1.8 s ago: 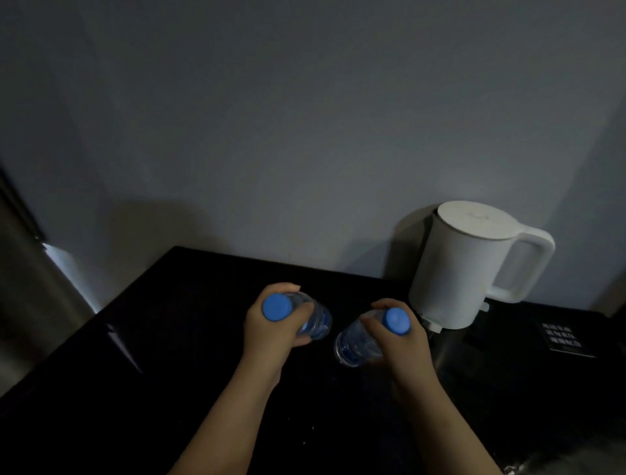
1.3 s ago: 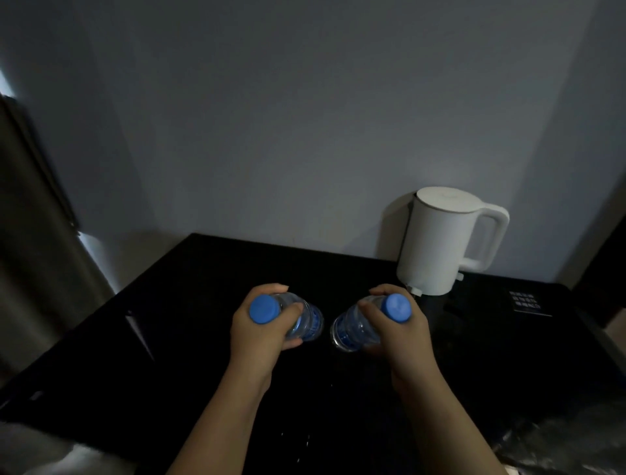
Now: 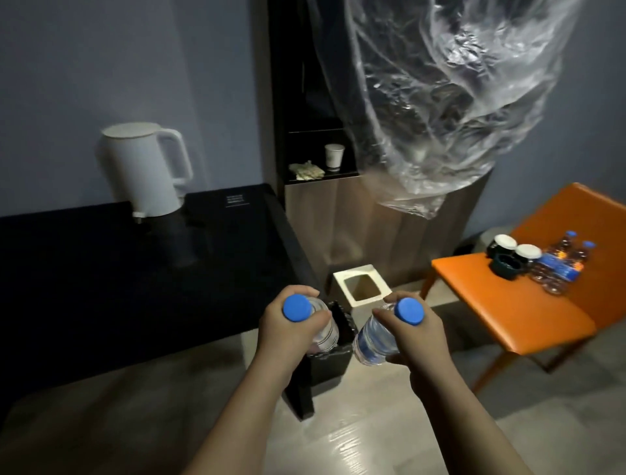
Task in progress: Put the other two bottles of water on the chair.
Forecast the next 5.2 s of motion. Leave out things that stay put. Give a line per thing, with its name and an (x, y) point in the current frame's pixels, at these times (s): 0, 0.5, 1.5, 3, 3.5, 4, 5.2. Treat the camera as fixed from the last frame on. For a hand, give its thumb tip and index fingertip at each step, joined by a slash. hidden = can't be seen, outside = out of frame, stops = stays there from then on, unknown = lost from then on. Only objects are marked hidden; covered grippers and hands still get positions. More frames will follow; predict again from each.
water bottle with blue cap: (315, 322) (426, 274) (540, 207) (572, 244) (563, 252) (561, 253) (584, 235)
water bottle with blue cap: (381, 336) (479, 292) (587, 217) hidden (600, 258) (598, 259) (621, 233)
left hand: (329, 313)/(321, 296) (427, 276)/(420, 262) (535, 214)/(534, 205) (576, 247)/(567, 246) (569, 256)/(561, 253) (571, 253)/(551, 251) (540, 219)/(531, 217)
right hand: (373, 312)/(380, 302) (462, 280)/(465, 275) (569, 222)/(577, 218) unknown

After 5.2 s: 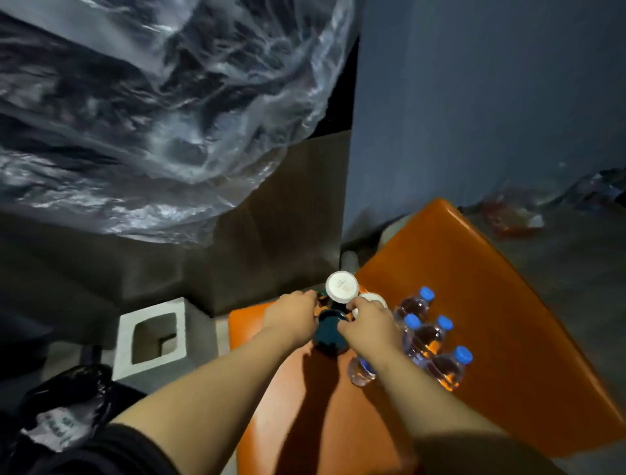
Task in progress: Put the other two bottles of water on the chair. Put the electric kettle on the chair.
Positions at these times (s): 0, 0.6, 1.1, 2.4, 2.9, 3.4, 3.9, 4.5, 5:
left hand: (313, 309)/(312, 295) outside outside outside outside outside outside outside outside
right hand: (342, 316)/(346, 299) outside outside outside outside outside outside outside outside

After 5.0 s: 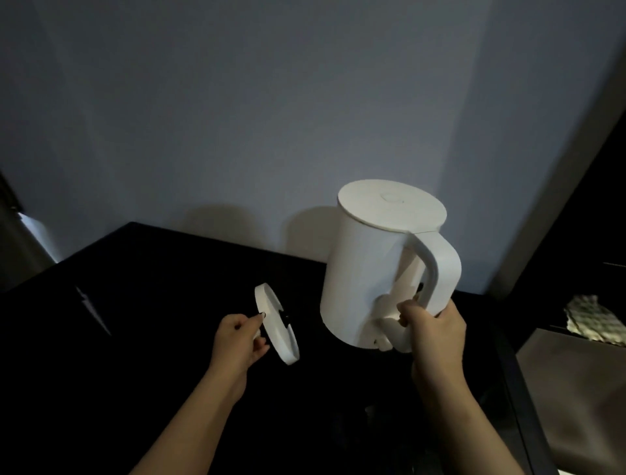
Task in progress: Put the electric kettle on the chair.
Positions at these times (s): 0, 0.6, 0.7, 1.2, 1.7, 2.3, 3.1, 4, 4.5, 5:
white electric kettle: (379, 265) (502, 436) outside hidden hidden hidden hidden hidden hidden outside
round white kettle base with plug: (277, 323) (345, 452) outside outside outside outside outside outside hidden hidden
left hand: (260, 313)/(257, 320) (312, 419)/(308, 429) (356, 439)/(352, 451) outside outside outside outside outside outside outside
right hand: (402, 303)/(405, 299) outside outside unknown

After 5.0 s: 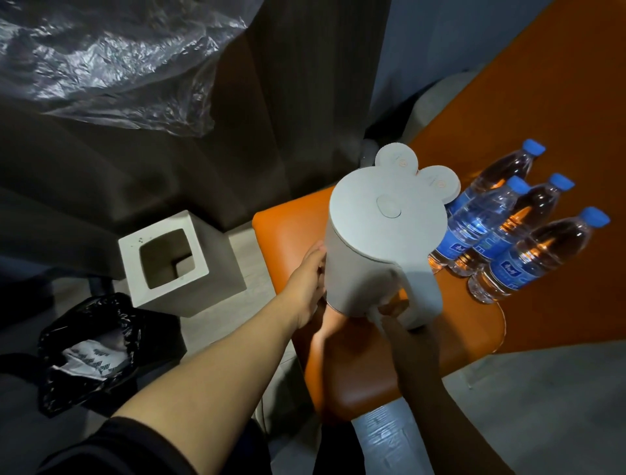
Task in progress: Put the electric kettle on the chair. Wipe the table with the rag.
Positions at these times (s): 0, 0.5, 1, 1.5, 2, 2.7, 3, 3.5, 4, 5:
white electric kettle: (379, 243) (376, 249) (379, 260) (378, 282) (378, 282) hidden hidden hidden hidden hidden
left hand: (326, 241)/(327, 237) (329, 254)/(334, 249) (326, 264)/(327, 261) (315, 265)/(322, 256) (72, 369)/(105, 337) outside unknown
right hand: (377, 314)/(382, 311) (376, 331)/(381, 321) (367, 352)/(381, 338) (393, 316)/(412, 290) (171, 363)/(174, 348) outside outside outside outside outside

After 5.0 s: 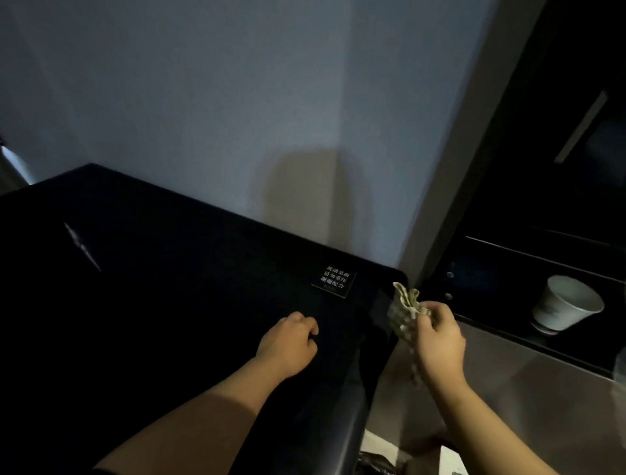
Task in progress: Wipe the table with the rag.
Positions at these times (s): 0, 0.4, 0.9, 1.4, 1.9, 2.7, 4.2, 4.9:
checkered rag: (407, 318) (301, 383) (316, 356) (357, 309) (378, 272) (370, 270) (337, 295) (334, 325)
left hand: (313, 333)/(319, 323) (239, 348)/(249, 335) (260, 352)/(273, 326) (313, 321)/(304, 287) (300, 294)/(304, 284) (290, 296)/(291, 277) (273, 303)/(283, 287) (264, 310)/(280, 293)
right hand: (422, 312)/(414, 305) (324, 352)/(337, 326) (287, 374)/(290, 338) (333, 308)/(339, 291) (358, 270)/(363, 260) (346, 263)/(351, 256) (317, 302)/(325, 283) (309, 332)/(322, 308)

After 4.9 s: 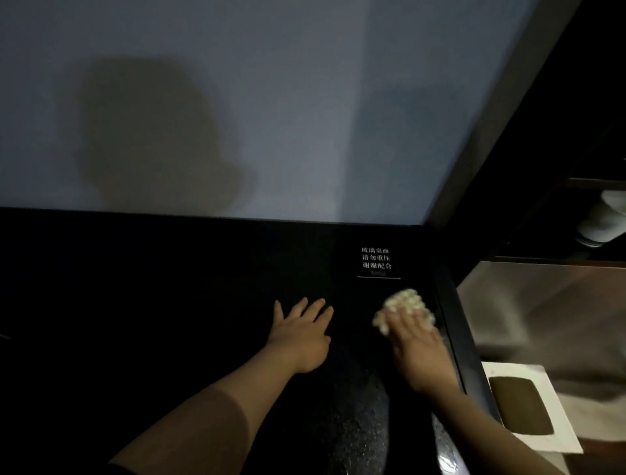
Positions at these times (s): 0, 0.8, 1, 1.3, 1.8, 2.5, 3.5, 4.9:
checkered rag: (405, 313) (437, 284) (427, 251) (421, 236) (417, 246) (352, 231) (393, 333) (455, 336)
left hand: (329, 331)/(330, 301) (340, 290)/(330, 271) (337, 282)/(332, 268) (332, 285)/(332, 266) (315, 278)/(309, 253) (283, 271)/(281, 251) (330, 342)/(330, 310) (332, 324)/(325, 299)
right hand: (394, 336)/(387, 301) (424, 296)/(421, 273) (412, 263)/(412, 243) (407, 244)/(407, 231) (400, 251)/(401, 238) (342, 243)/(342, 220) (386, 385)/(374, 358) (445, 381)/(435, 342)

